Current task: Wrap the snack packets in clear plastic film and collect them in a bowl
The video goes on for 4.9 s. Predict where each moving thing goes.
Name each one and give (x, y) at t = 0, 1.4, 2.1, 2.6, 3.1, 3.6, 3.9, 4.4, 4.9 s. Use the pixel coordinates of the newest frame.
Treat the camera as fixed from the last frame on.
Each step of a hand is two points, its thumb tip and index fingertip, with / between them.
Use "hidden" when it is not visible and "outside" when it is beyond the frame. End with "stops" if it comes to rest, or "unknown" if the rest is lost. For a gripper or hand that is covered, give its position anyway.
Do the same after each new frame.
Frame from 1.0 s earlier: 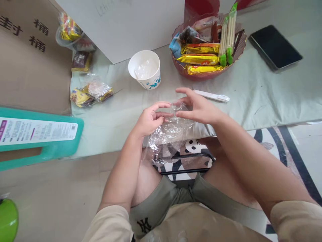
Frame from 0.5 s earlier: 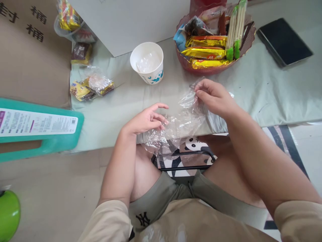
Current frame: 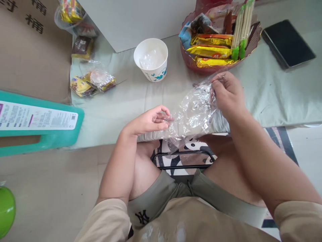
clear plastic film sheet: (190, 116) (178, 111) (180, 143) (175, 120) (174, 116) (176, 119) (175, 121) (173, 116) (175, 115)
left hand: (169, 129)/(167, 118) (145, 115)/(149, 102) (160, 134)/(175, 109) (161, 103)/(157, 97) (164, 111)/(160, 103) (169, 113)/(165, 107) (171, 117)/(167, 111) (167, 111)/(163, 105) (168, 113)/(165, 107)
right hand: (209, 81)/(210, 83) (212, 106)/(210, 82) (170, 129)/(166, 110) (175, 102)/(180, 105) (186, 95)/(188, 97) (181, 107)/(186, 97) (179, 110)/(182, 99) (181, 111)/(185, 111) (183, 106)/(188, 102)

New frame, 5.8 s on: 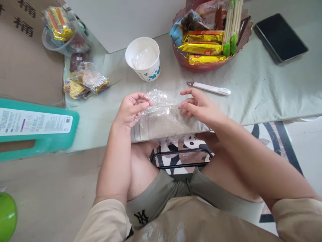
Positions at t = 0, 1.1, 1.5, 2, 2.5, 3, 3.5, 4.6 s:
clear plastic film sheet: (162, 113) (166, 90) (166, 99) (169, 101) (171, 103) (166, 113) (167, 107) (168, 104)
left hand: (151, 107)/(146, 101) (164, 100)/(166, 96) (159, 106)/(162, 101) (162, 109)/(161, 104) (159, 106)/(157, 109) (151, 96)/(155, 103) (154, 105)/(148, 93) (156, 100)/(153, 99)
right hand: (179, 108)/(180, 97) (176, 102)/(183, 91) (180, 104)/(177, 95) (182, 99)/(181, 88) (180, 98)/(181, 99) (185, 107)/(182, 112) (174, 105)/(177, 85) (180, 102)/(180, 104)

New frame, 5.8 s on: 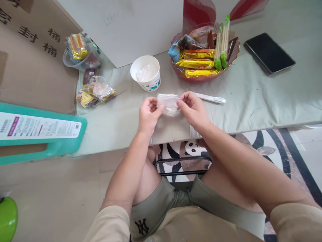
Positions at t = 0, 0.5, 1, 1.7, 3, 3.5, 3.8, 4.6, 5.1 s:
clear plastic film sheet: (169, 104) (150, 73) stops
stack of yellow and brown snack packets: (103, 91) (103, 91) (103, 91) (116, 107) (161, 105) (161, 108) (170, 107) (155, 103) (161, 102)
clear plastic film sheet: (102, 89) (102, 89) (102, 89) (115, 102) (161, 107) (160, 108) (169, 107) (155, 100) (161, 100)
white utility knife: (208, 98) (208, 98) (208, 98) (208, 98) (208, 98) (208, 98) (208, 98) (195, 99) (169, 108)
left hand: (166, 106)/(157, 102) (146, 78)/(149, 69) (113, 69)/(111, 70) (114, 114)/(109, 109) (165, 107)/(159, 96) (158, 99)/(155, 96) (165, 111)/(169, 106) (156, 103)/(147, 92) (163, 104)/(157, 94)
right hand: (176, 103)/(180, 103) (177, 100)/(178, 103) (170, 105)/(171, 108) (168, 112)/(170, 112) (167, 115)/(170, 117) (166, 126)/(166, 114) (170, 115)/(174, 114) (190, 103)/(192, 101) (164, 105)/(171, 119)

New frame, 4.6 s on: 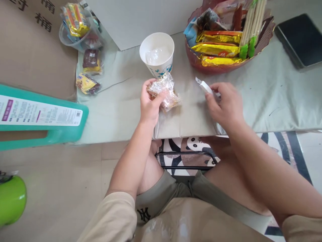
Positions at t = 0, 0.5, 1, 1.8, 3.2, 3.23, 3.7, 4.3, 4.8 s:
stack of yellow and brown snack packets: (164, 93) (171, 93) (147, 90) (178, 110) (174, 107) (174, 107) (171, 112) stops
clear plastic film sheet: (164, 90) (172, 90) (146, 88) (176, 110) (175, 106) (175, 106) (171, 111) (173, 118) (170, 106)
white utility knife: (210, 91) (182, 100) (186, 108) (217, 90) stops
left hand: (165, 93)/(155, 79) (173, 95)/(167, 83) (133, 83)/(134, 83) (170, 110)/(175, 96) (154, 112)/(154, 106) (153, 113)/(154, 108) (146, 122)/(145, 124) (145, 120)/(142, 115) (134, 94)/(134, 97)
right hand: (203, 95)/(205, 94) (176, 96)/(180, 113) (182, 107)/(194, 119) (189, 113)/(177, 101) (202, 119)/(200, 120) (202, 120)/(200, 121) (194, 126)/(186, 128) (201, 109)/(194, 123) (198, 84)/(181, 94)

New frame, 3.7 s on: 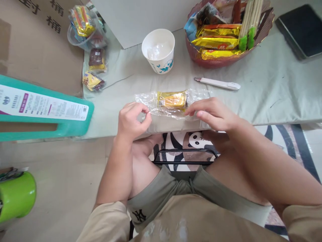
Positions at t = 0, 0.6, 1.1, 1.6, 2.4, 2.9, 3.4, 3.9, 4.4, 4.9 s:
stack of yellow and brown snack packets: (173, 100) (173, 100) (173, 100) (170, 104) (175, 100) (190, 88) (209, 45) (227, 4) (231, 10) (231, 10)
clear plastic film sheet: (172, 104) (174, 112) (171, 100) (164, 108) (172, 102) (172, 111) (171, 102) (171, 102) (171, 102) (171, 99)
left hand: (148, 114)/(147, 116) (147, 114)/(144, 109) (137, 88)/(136, 92) (129, 84)/(132, 83) (156, 98)/(163, 94) (154, 100)/(164, 91) (155, 95)/(163, 88) (156, 94)/(164, 88) (157, 95)/(166, 88) (150, 91)/(160, 81)
right hand: (193, 114)/(186, 119) (200, 99)/(194, 115) (198, 76)/(182, 86) (178, 110)/(168, 98) (181, 107)/(173, 95) (187, 99)/(190, 81) unknown

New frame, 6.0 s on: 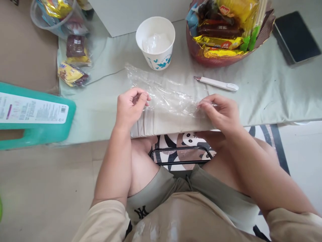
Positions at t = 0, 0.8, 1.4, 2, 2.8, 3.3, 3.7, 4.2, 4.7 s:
clear plastic film sheet: (169, 95) (176, 102) (180, 98) (173, 106) (176, 117) (179, 106) (182, 96) (182, 98) (190, 93)
left hand: (146, 93)/(148, 99) (148, 96)/(145, 100) (144, 92)/(140, 95) (150, 103)/(146, 105) (152, 115)/(150, 117) (152, 102)/(148, 103) (149, 102)/(144, 93) (142, 87)/(133, 81) (141, 82)/(136, 83)
right hand: (200, 103)/(198, 107) (224, 85)/(215, 87) (216, 92)/(214, 99) (206, 119)/(208, 128) (198, 110)/(195, 113) unknown

